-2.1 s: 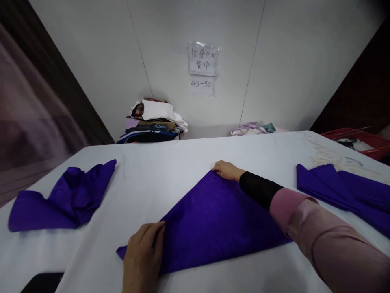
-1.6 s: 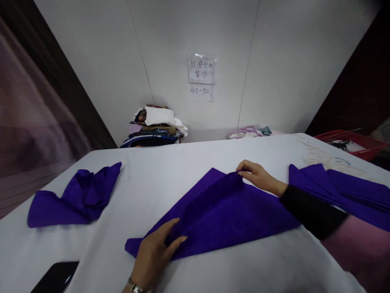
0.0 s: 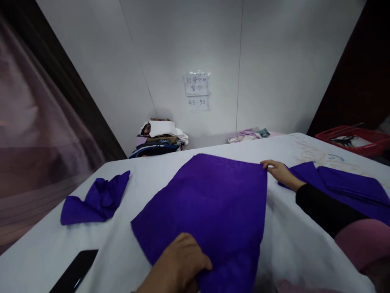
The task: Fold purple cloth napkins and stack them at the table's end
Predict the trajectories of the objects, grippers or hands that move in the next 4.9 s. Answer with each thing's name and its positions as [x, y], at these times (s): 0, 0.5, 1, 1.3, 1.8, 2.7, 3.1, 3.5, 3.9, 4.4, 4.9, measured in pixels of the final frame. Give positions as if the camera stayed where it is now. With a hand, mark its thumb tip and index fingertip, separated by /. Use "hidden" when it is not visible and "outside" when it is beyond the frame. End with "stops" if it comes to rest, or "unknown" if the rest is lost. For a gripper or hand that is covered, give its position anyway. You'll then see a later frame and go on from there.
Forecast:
purple cloth napkin: [210, 210] [207, 206] [205, 215] [202, 210] [199, 207] [193, 205] [197, 195] [196, 197] [199, 197] stops
left hand: [198, 271]/[213, 277] [220, 223]/[221, 234] [188, 215]/[185, 219] [162, 225]/[159, 235] [156, 220]/[155, 226] [145, 222]/[145, 226] [188, 226]/[186, 211] [188, 230]/[187, 213] [191, 228]/[188, 210] [193, 229]/[189, 210] [221, 229]/[213, 208]
right hand: [266, 169]/[264, 170] [253, 232]/[236, 201] [209, 179]/[211, 181] [204, 174]/[206, 175] [202, 170]/[204, 172] [192, 202]/[190, 191] [193, 234]/[191, 210] [260, 202]/[258, 188] [248, 207]/[246, 188] [235, 222]/[229, 203] [263, 208]/[261, 193]

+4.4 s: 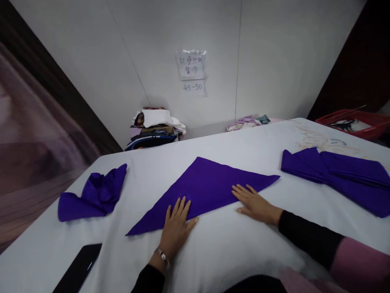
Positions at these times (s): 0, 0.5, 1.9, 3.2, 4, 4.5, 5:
purple cloth napkin: [200, 189] [202, 187] [204, 190] [207, 189] [203, 199] [222, 187] [223, 184]
left hand: [195, 219]/[191, 201] [224, 218]/[215, 198] [151, 220]/[145, 210] unknown
right hand: [238, 210]/[231, 191] [264, 195]/[262, 180] [266, 195]/[263, 181] [266, 195]/[263, 181] [255, 193]/[252, 179] [198, 238]/[194, 208] [223, 194]/[217, 193]

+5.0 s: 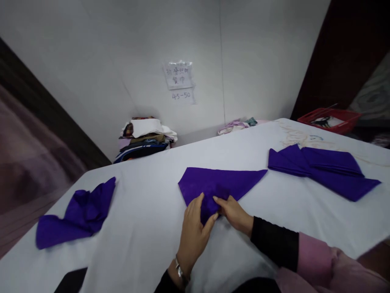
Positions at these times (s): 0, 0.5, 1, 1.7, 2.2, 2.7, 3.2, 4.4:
purple cloth napkin: [213, 187] [220, 185] [219, 181] [219, 180] [222, 181] [227, 183] [213, 188] [212, 185]
left hand: [213, 216]/[204, 195] [217, 214]/[217, 198] [223, 210]/[223, 201] [224, 208]/[226, 200] [222, 209]/[225, 201] [224, 211]/[226, 204] [190, 207]/[195, 204] [238, 216]/[229, 196]
right hand: [214, 197]/[208, 197] [243, 175]/[241, 175] [251, 172]/[250, 171] [262, 169]/[261, 163] [265, 171]/[261, 166] [266, 172]/[263, 170] [260, 188]/[257, 190] [238, 221]/[229, 201]

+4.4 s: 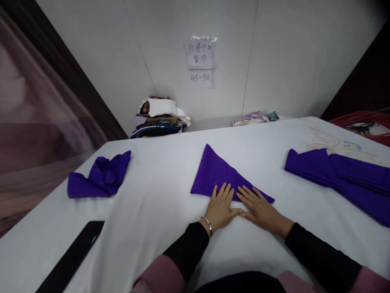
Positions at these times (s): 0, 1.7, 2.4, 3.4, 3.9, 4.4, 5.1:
purple cloth napkin: [221, 175] [217, 172] [219, 176] [227, 190] [225, 180] [222, 182] [221, 181]
left hand: [243, 210]/[237, 189] [209, 195]/[207, 184] [213, 194]/[222, 188] [201, 204]/[211, 198] [197, 202]/[197, 191] [196, 198]/[197, 192] [195, 197]/[198, 199]
right hand: [241, 214]/[235, 194] [258, 212]/[255, 190] [252, 210]/[246, 192] [277, 213]/[258, 218] [236, 157]/[233, 155] [227, 157]/[228, 158] [225, 156]/[229, 159]

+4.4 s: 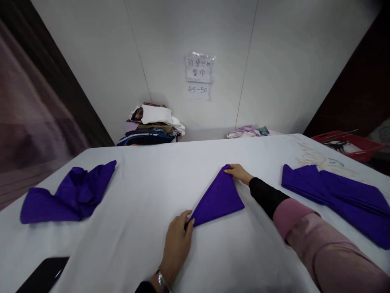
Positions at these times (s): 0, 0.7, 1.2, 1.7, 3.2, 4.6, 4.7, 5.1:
purple cloth napkin: [221, 199] [220, 198] [219, 199] [219, 197] [222, 198] [215, 220] stops
left hand: [192, 220]/[193, 213] [192, 218]/[194, 221] [191, 219]/[194, 221] [190, 219]/[192, 215] [192, 221]/[192, 226] [209, 266]/[208, 232] [209, 271]/[209, 235] [208, 271]/[208, 235]
right hand: [225, 171]/[226, 173] [223, 170]/[227, 173] [220, 170]/[225, 173] [220, 170]/[218, 168] [229, 168]/[228, 166] [263, 226]/[252, 222] [265, 226]/[252, 220] [219, 268]/[208, 232]

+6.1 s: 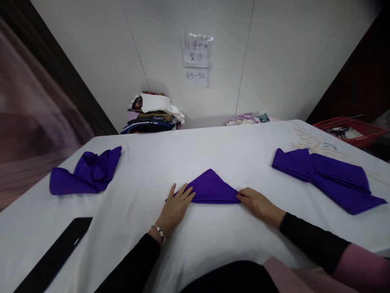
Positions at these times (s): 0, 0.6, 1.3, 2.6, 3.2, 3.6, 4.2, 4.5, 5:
purple cloth napkin: [210, 189] [209, 195] [198, 198] [200, 199] stops
left hand: [186, 200]/[196, 194] [220, 225]/[221, 213] [209, 210]/[209, 207] [186, 209]/[193, 201] [176, 189]/[181, 186] stops
right hand: [241, 201]/[235, 203] [237, 211]/[225, 212] [193, 191]/[186, 186] [185, 186]/[182, 182] stops

